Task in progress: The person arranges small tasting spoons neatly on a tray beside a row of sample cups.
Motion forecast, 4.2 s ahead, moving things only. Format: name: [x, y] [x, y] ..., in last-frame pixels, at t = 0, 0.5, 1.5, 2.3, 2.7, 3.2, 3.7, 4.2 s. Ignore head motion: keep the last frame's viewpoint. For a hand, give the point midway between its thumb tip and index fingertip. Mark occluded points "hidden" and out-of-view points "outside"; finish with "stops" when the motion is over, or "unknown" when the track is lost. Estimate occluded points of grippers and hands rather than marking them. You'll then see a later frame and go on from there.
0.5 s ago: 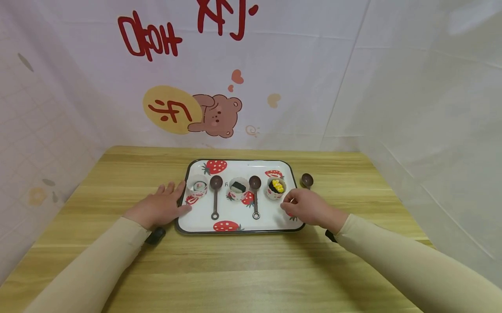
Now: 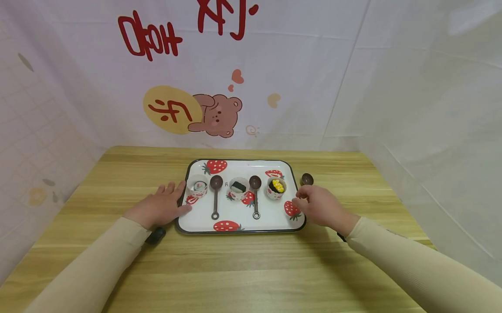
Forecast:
right hand: [296, 203] [302, 193] [312, 193] [315, 197] [316, 200] [316, 206] stops

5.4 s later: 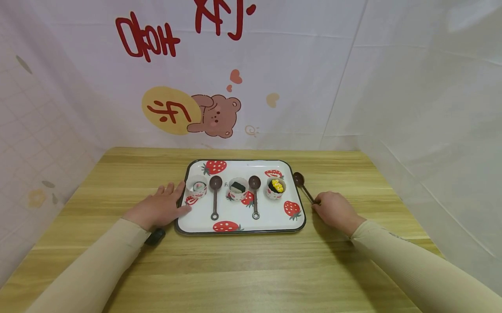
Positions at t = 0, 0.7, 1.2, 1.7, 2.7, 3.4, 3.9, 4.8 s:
brown tasting spoon: [304, 189] [305, 182] [302, 179] [297, 181] [292, 188] [288, 192] stops
right hand: [315, 208] [315, 202] [312, 201] [306, 204] [300, 211] [296, 212] [294, 213] [292, 214]

